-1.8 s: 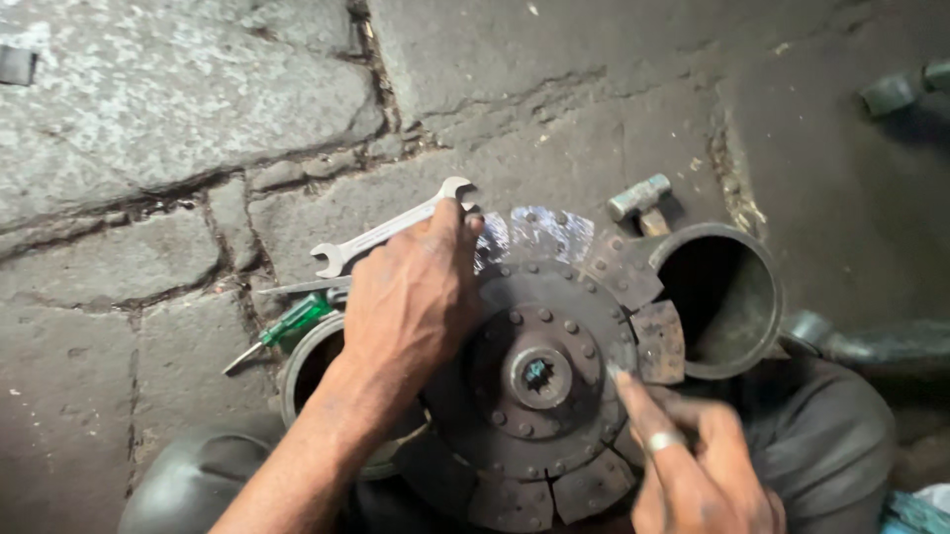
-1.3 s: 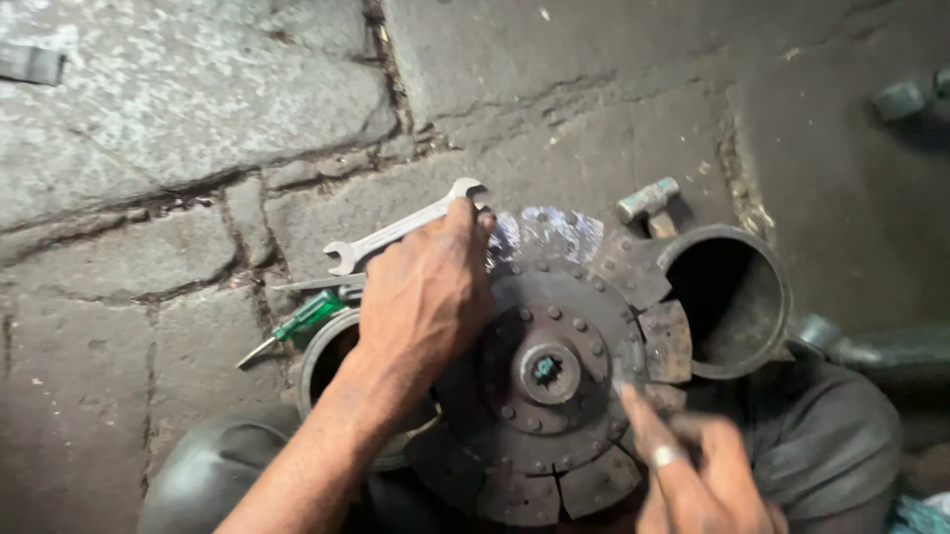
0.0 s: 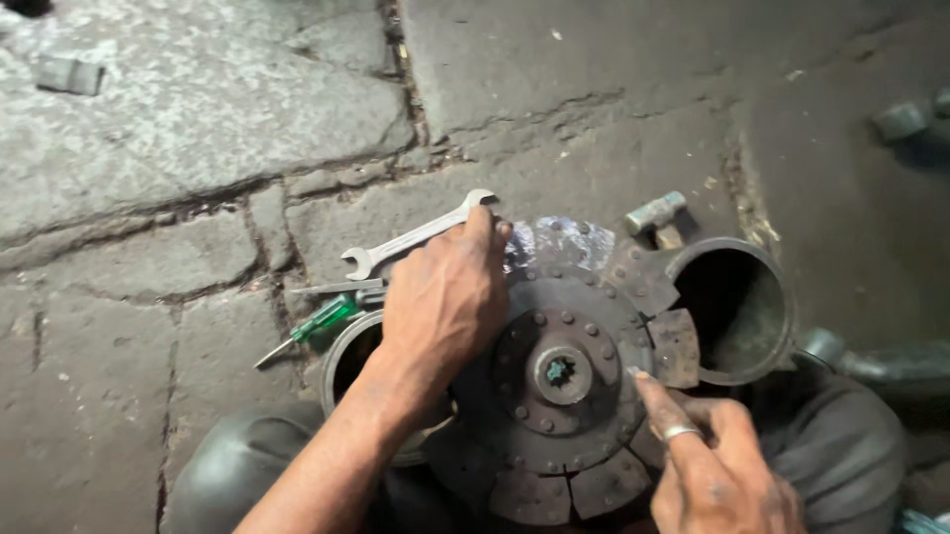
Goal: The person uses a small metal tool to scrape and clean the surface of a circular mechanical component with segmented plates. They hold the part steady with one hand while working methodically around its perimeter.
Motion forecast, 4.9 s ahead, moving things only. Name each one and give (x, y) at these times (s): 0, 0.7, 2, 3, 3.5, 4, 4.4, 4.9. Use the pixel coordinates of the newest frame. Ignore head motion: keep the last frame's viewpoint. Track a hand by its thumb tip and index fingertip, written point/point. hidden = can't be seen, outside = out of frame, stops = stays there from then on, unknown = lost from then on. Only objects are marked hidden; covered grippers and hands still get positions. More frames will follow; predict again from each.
green-handled metal scraper: (665, 409) (668, 356) (689, 366) (668, 396) (656, 346) (665, 324) (689, 343) (688, 339)
right hand: (665, 426)/(623, 342) (689, 416)/(651, 343) (713, 402)/(660, 340) (686, 411)/(632, 339) (682, 398)/(632, 329) (692, 384)/(647, 319) (707, 373)/(651, 310) (710, 368)/(646, 306)

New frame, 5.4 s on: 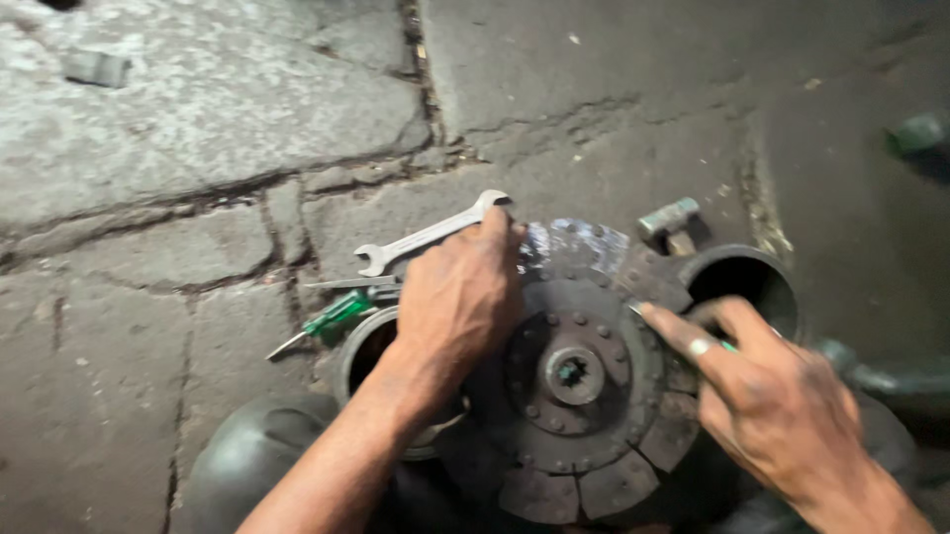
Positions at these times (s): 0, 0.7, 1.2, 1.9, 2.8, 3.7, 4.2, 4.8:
green-handled metal scraper: (693, 329) (693, 332) (698, 355) (660, 322) (678, 310) (687, 300) (694, 303) (710, 368)
left hand: (521, 237)/(498, 240) (523, 241)/(498, 241) (524, 234)/(496, 239) (514, 236)/(489, 244) (528, 238)/(501, 244) (531, 238)/(504, 246) (533, 239)/(507, 245) (560, 221)/(524, 231)
right hand: (720, 378)/(655, 310) (724, 385)/(653, 316) (707, 390)/(637, 320) (696, 394)/(630, 319) (706, 349)/(627, 293) (711, 338)/(626, 288) (717, 339)/(637, 291) (740, 405)/(669, 350)

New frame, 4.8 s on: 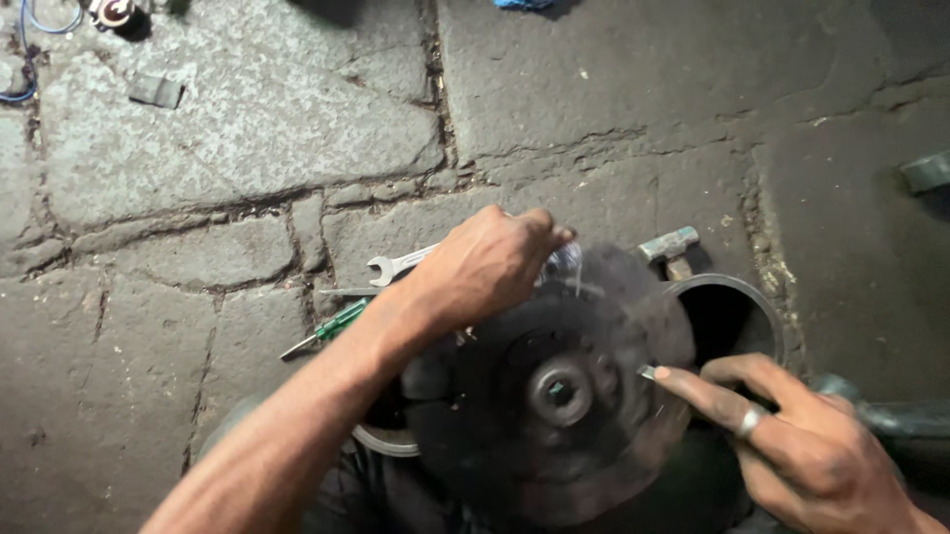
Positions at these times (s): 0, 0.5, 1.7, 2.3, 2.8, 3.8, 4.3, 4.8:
segmented clutch disc: (557, 389) (533, 413) (554, 398) (556, 396) (559, 398) (564, 394) (561, 384) (555, 396)
green-handled metal scraper: (710, 393) (696, 412) (692, 420) (690, 416) (692, 428) (680, 433) (675, 414) (688, 460)
left hand: (568, 240)/(534, 248) (644, 309)/(597, 307) (606, 252)/(563, 261) (610, 253)/(570, 259) (610, 254)/(573, 259) (615, 250)/(574, 256) (613, 249)/(575, 255) (607, 253)/(567, 262)
right hand: (739, 432)/(669, 372) (724, 452)/(660, 399) (701, 450)/(653, 372) (691, 442)/(647, 366) (688, 445)/(642, 368) (682, 469)/(641, 389) (675, 479)/(637, 397) (702, 468)/(677, 429)

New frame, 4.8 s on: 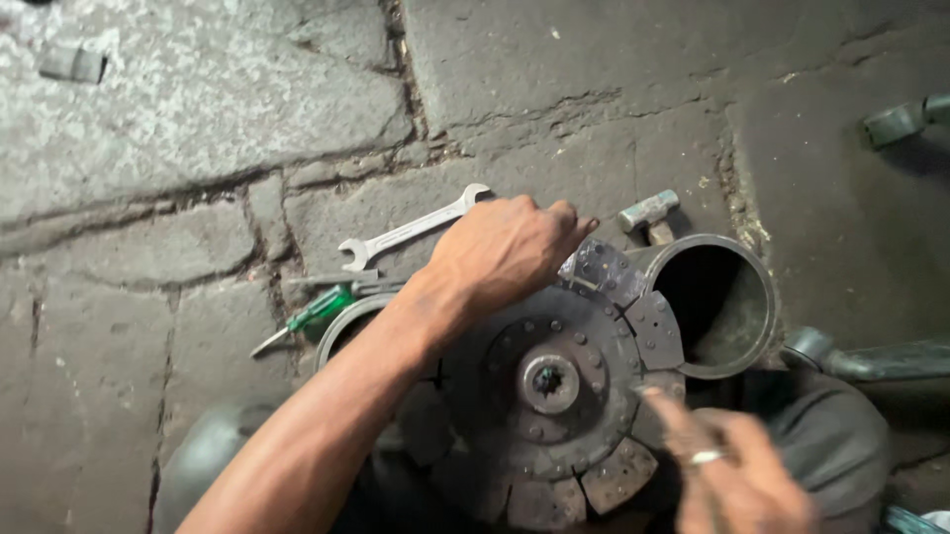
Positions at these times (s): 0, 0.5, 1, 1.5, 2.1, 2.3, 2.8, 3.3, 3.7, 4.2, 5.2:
green-handled metal scraper: (683, 430) (737, 468) (647, 484) (647, 469) (656, 463) (656, 471) (658, 461) (660, 451) (640, 476) (629, 473) (652, 450)
left hand: (592, 226)/(548, 238) (599, 211)/(552, 221) (592, 218)/(549, 230) (597, 210)/(551, 224) (597, 214)/(551, 230) (598, 213)/(554, 225) (597, 212)/(549, 232) (597, 213)/(552, 230) stops
right hand: (697, 437)/(671, 400) (733, 446)/(730, 414) (650, 474)/(651, 453) (660, 495)/(633, 444) (654, 487)/(631, 435) (649, 483)/(632, 431) (655, 489)/(632, 437) (651, 498)/(629, 433) (645, 489)/(618, 419) (646, 509)/(610, 419) (659, 482)/(622, 392)

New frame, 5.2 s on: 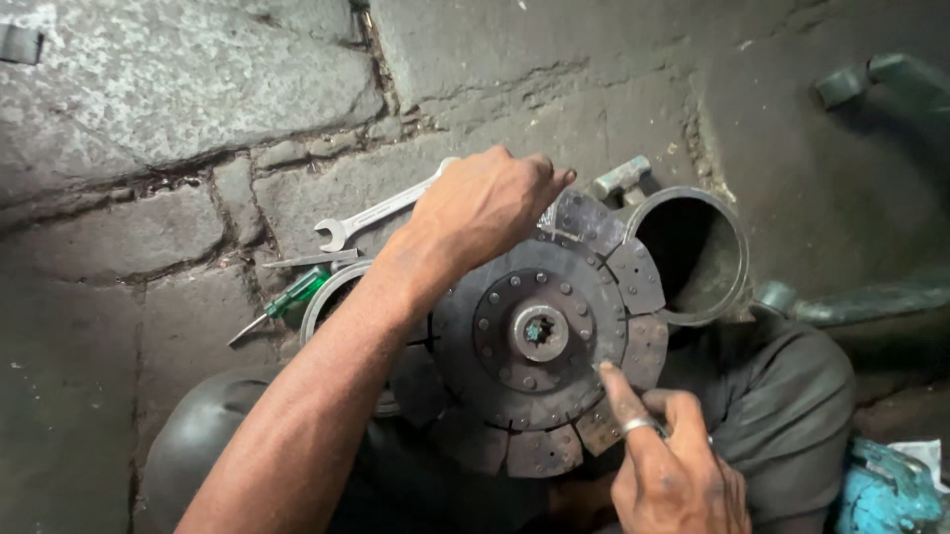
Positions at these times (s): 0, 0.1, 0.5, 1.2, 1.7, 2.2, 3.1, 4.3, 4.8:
green-handled metal scraper: (637, 403) (647, 383) (631, 395) (646, 393) (650, 351) (658, 360) (659, 350) (655, 345) (651, 349)
right hand: (645, 434)/(605, 351) (642, 423)/(608, 352) (644, 423)/(603, 361) (639, 410)/(610, 340) (642, 388)/(613, 324) (649, 386)/(621, 327) (661, 395)/(629, 336) (652, 402)/(618, 330) (647, 413)/(615, 338)

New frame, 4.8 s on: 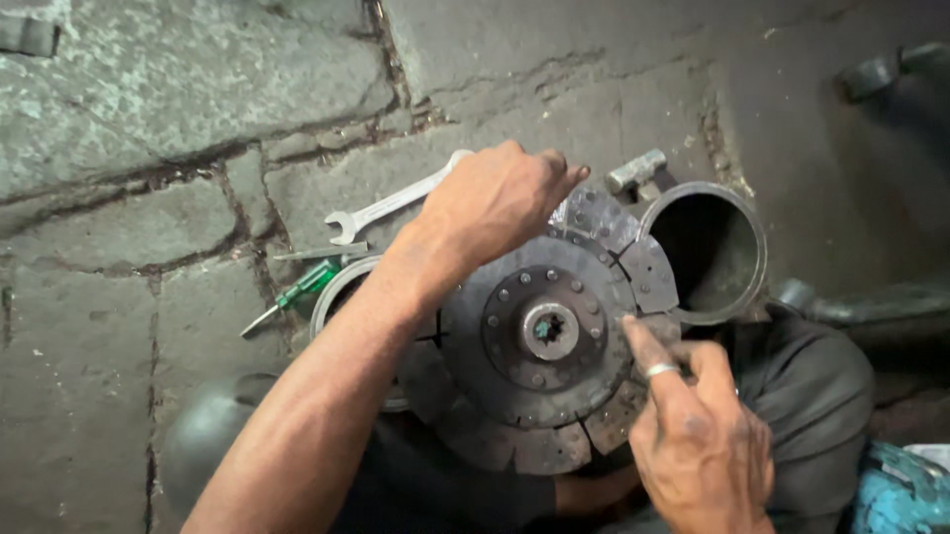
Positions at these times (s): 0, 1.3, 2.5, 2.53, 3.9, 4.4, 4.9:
green-handled metal scraper: (662, 353) (666, 381) (661, 358) (661, 369) (643, 410) (632, 422) (695, 399)
right hand: (657, 417)/(625, 341) (648, 413)/(620, 332) (644, 408)/(614, 326) (644, 409)/(614, 326) (649, 445)/(605, 359) (640, 453)/(603, 374) (686, 433)/(663, 388)

